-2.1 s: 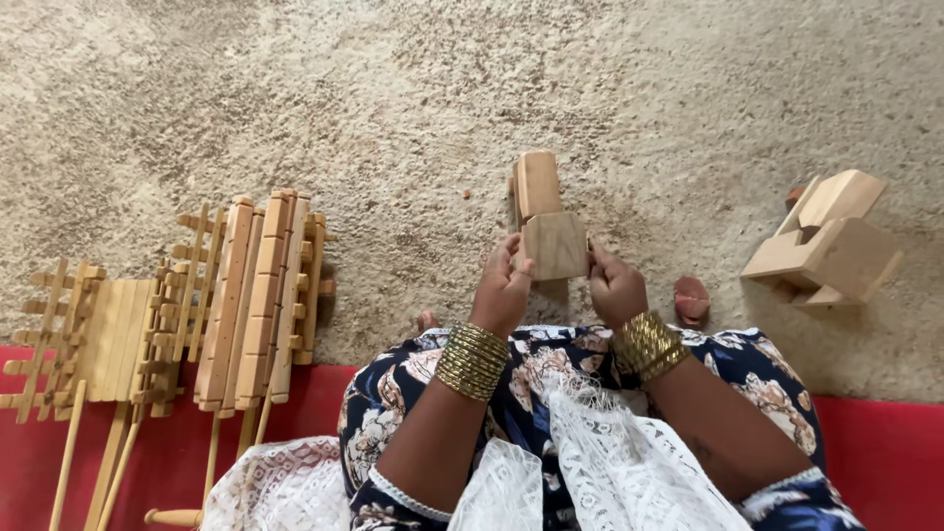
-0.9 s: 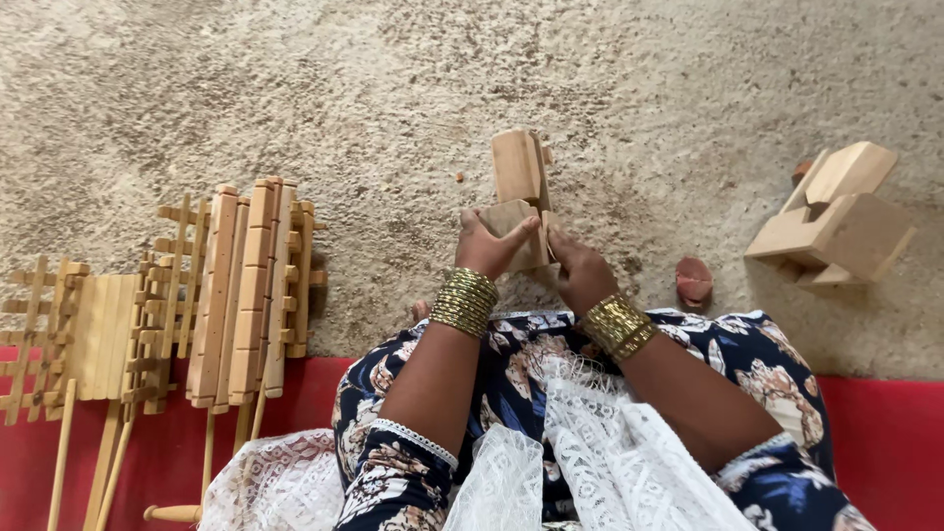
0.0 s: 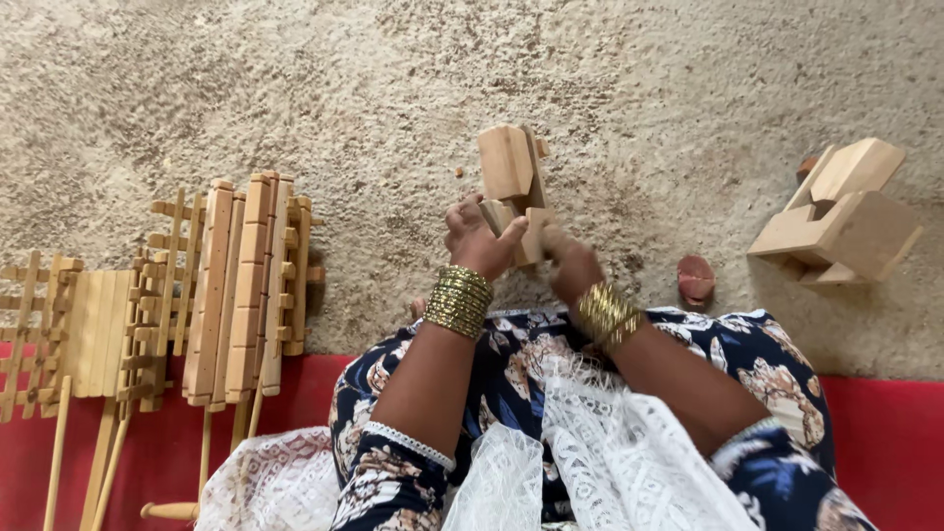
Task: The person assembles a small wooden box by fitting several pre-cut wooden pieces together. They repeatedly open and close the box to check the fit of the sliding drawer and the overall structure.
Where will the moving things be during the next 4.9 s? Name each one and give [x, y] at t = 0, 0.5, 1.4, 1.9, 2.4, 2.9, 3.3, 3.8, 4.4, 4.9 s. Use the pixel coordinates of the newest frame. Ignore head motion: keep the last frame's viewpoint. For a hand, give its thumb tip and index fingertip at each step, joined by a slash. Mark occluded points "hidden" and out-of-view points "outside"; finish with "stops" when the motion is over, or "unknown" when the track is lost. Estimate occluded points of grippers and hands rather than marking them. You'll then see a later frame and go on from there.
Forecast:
left hand: [522, 223]/[474, 200] [513, 206]/[485, 191] [520, 205]/[493, 193] [516, 206]/[488, 192] [514, 205]/[489, 191] [514, 201]/[488, 188] [513, 200]/[488, 188] [514, 203]/[487, 185] [526, 214]/[490, 185] [527, 212]/[491, 184]
right hand: [539, 252]/[535, 245] [560, 243]/[546, 217] [561, 249]/[549, 222] [530, 243]/[533, 204] [524, 250]/[533, 225] [534, 246]/[522, 219] [539, 245]/[532, 218] [553, 232]/[539, 207] [549, 223]/[532, 202] [554, 231]/[536, 206]

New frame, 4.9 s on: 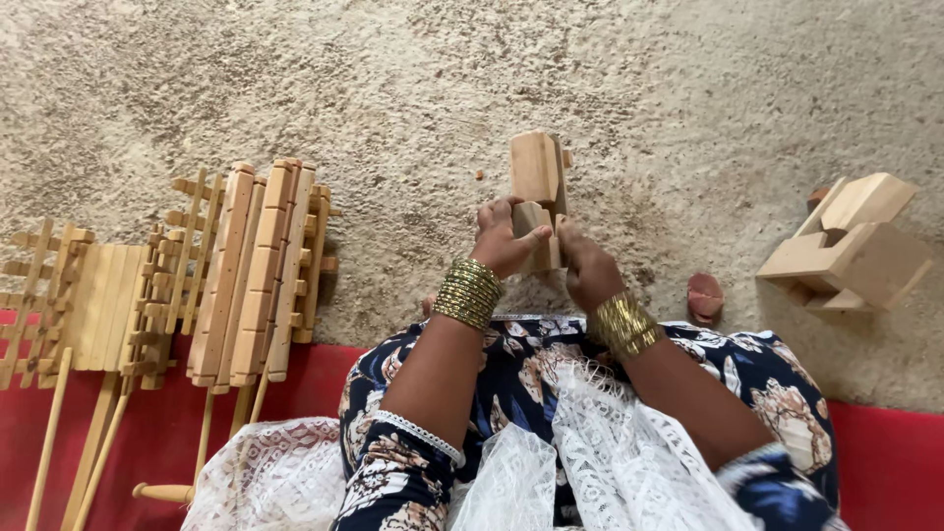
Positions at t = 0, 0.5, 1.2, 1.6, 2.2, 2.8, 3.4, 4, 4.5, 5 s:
wooden toy vehicle with box-shaped cabin: [538, 202] [540, 200] [538, 200] [543, 195] [557, 188] [559, 182] [562, 190] [564, 188] [566, 189] [572, 196]
left hand: [549, 230]/[515, 200] [551, 229]/[517, 198] [547, 236]/[521, 199] [551, 233]/[526, 191] [556, 245]/[523, 189] [554, 233]/[544, 211] [557, 254]/[536, 210] [567, 255]/[559, 205] [578, 234]/[568, 198] [563, 199]/[560, 193]
right hand: [575, 251]/[558, 226] [579, 238]/[568, 207] [557, 260]/[552, 225] [574, 259]/[568, 225] [582, 225]/[593, 210] [551, 237]/[543, 220] [572, 235]/[573, 215] [580, 204]/[578, 183] [588, 221]/[586, 201] [623, 249]/[612, 229]

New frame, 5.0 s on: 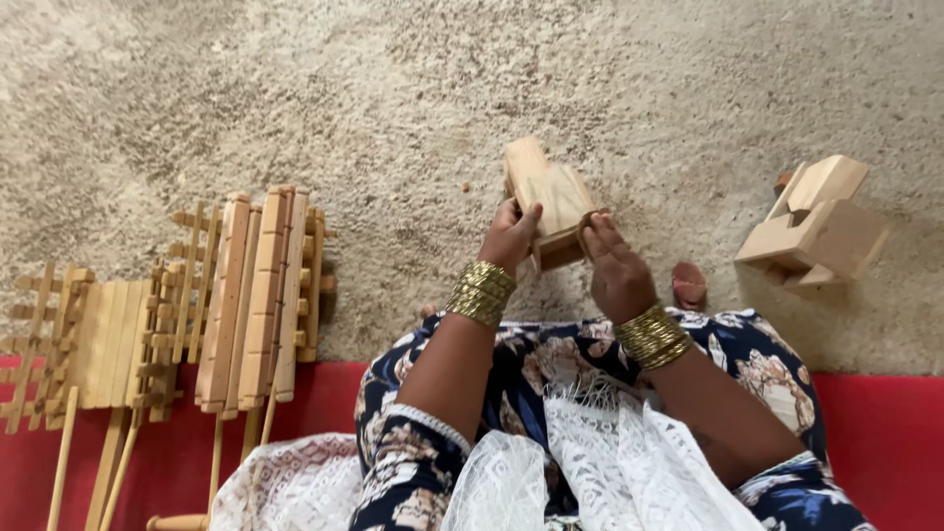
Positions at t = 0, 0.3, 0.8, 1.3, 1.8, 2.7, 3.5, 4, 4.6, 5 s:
wooden toy vehicle with box-shaped cabin: [550, 202] [546, 201] [541, 197] [545, 202] [541, 199] [559, 207] [559, 211] [568, 203] [574, 199] [566, 199]
left hand: [541, 205]/[538, 201] [541, 214]/[527, 189] [522, 186]/[499, 161] [527, 191]/[494, 168] [519, 191]/[487, 161] [546, 212]/[521, 171] [544, 208]/[519, 173] [556, 200]/[531, 166] [570, 197]/[546, 165] [548, 188]/[531, 157]
right hand: [601, 248]/[589, 229] [569, 250]/[554, 223] [584, 251]/[560, 244] [580, 259]/[564, 257] [579, 251]/[563, 248] [565, 263]/[540, 244] [596, 241]/[578, 239] [592, 272]/[579, 264] [594, 261]/[575, 249] [566, 272]/[538, 256]

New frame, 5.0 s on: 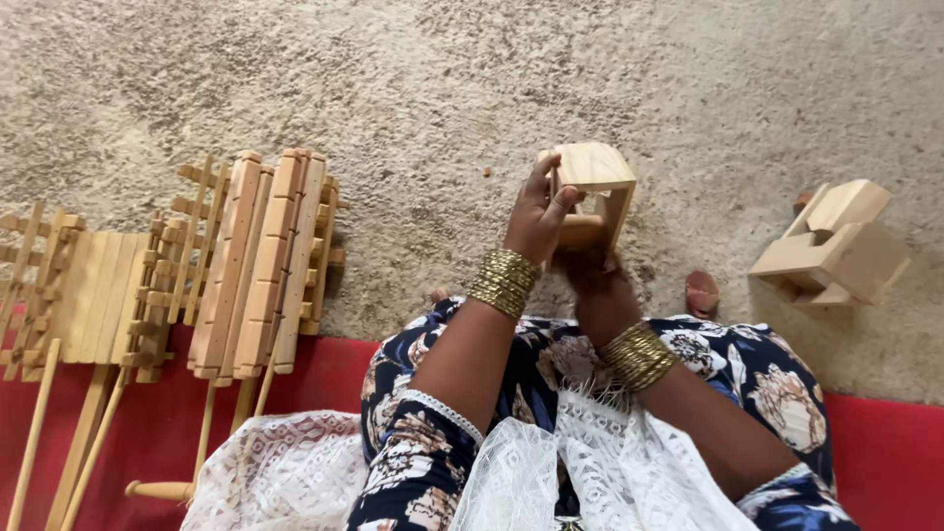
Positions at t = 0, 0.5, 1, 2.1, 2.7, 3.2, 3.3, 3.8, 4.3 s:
wooden toy vehicle with box-shaped cabin: [590, 198] [583, 199] [580, 205] [556, 192] [569, 184] [548, 187] [552, 192] [557, 196] [547, 195]
left hand: [574, 185]/[558, 152] [570, 188]/[561, 155] [571, 208]/[555, 171] [522, 188]/[506, 158] [543, 196]/[523, 165] [514, 182]/[494, 157] [519, 184]/[502, 156] [525, 191]/[511, 161] [513, 179]/[497, 156]
right hand: [581, 271]/[556, 253] [579, 277]/[549, 252] [582, 257]/[569, 246] [550, 283]/[538, 273] [559, 247]/[546, 225] [549, 263]/[534, 255] [544, 265]/[534, 267] [545, 269]/[530, 263] [558, 253]/[550, 258]

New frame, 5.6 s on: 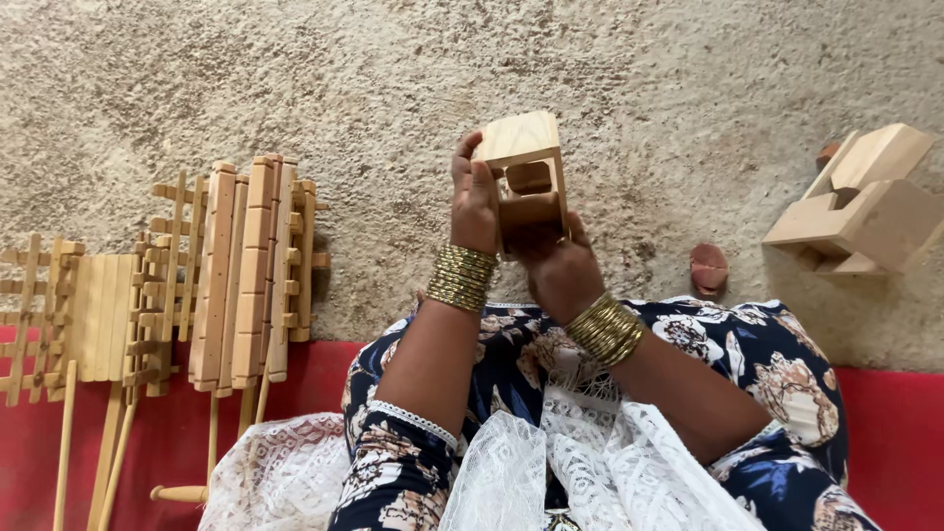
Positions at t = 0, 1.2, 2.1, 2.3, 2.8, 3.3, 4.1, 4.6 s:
wooden toy vehicle with box-shaped cabin: [524, 177] [498, 186] [513, 210] [520, 215] [510, 200] [515, 215] [520, 207] [523, 203]
left hand: [472, 160]/[479, 135] [454, 159]/[447, 145] [470, 190]/[485, 180] [483, 203]/[494, 180] [438, 157]/[423, 155] [460, 189]/[443, 180] [487, 194]/[471, 176] [525, 198]/[499, 173]
right hand: [525, 247]/[506, 243] [540, 215]/[528, 194] [542, 232]/[528, 221] [546, 226]/[539, 220] [553, 206]/[538, 206] [543, 218]/[536, 210] [590, 219]/[587, 212] [581, 221]/[582, 217]

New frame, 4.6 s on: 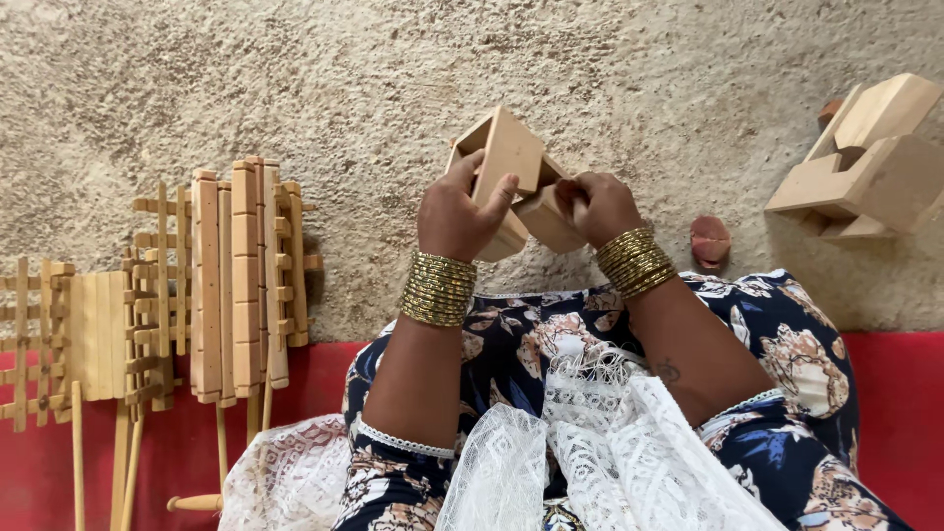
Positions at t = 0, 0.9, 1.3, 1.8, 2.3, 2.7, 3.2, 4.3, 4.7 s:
wooden toy vehicle with box-shaped cabin: [510, 183] [516, 191] [517, 190] [513, 185] [521, 184] [527, 176] [571, 204] [536, 195] [511, 179]
small folded piece of sandpaper: hidden [549, 169] [559, 176] [547, 194] [550, 196] [533, 198] [611, 143] [558, 180] [524, 208]
left hand: [510, 179]/[482, 155] [541, 253]/[507, 148] [543, 272]/[516, 155] [543, 265]/[519, 174] [548, 263]/[525, 200] [555, 265]/[540, 205] [567, 301]/[585, 239] [564, 281]/[552, 245] [546, 257]/[529, 232]
right hand: [572, 197]/[573, 192] [573, 160]/[573, 160] [568, 182]/[566, 156] [551, 175]/[547, 157] [548, 179]/[545, 167] [538, 213]/[537, 205] [620, 143]/[613, 134] [564, 177]/[558, 164] [529, 219]/[520, 209]

